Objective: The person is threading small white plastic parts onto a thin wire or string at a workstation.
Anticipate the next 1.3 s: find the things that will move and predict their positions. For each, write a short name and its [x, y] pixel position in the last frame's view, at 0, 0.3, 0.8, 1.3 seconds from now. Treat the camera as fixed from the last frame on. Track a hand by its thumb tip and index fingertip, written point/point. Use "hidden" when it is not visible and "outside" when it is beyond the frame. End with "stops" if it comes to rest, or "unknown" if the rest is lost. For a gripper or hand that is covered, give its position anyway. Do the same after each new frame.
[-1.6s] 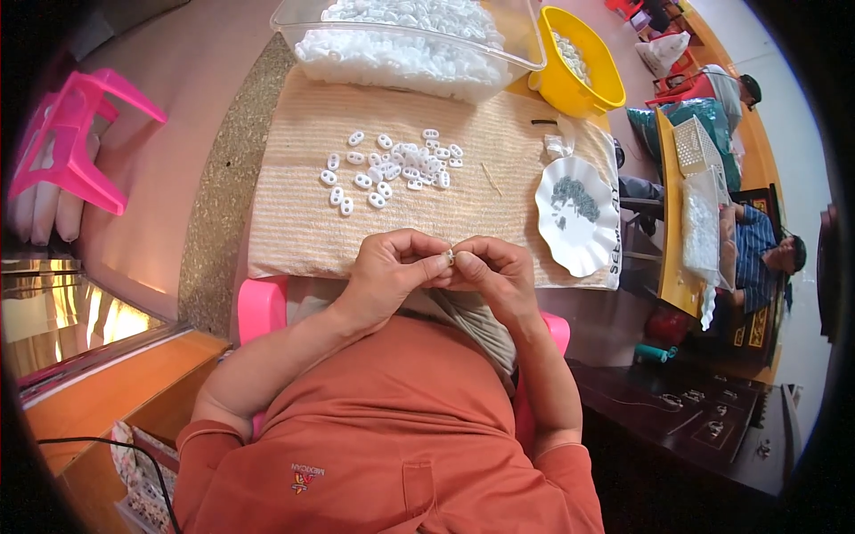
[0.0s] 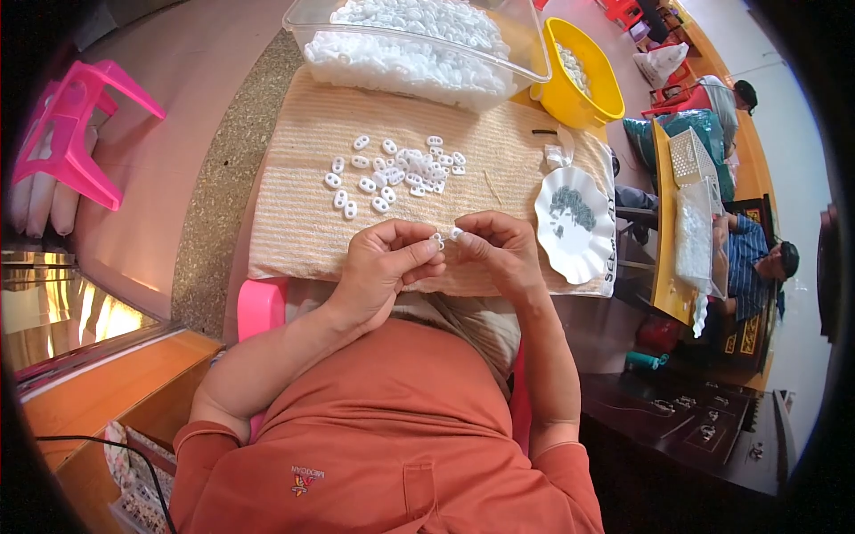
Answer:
right hand: [464, 237]/[458, 227] [449, 250]/[442, 238] stops

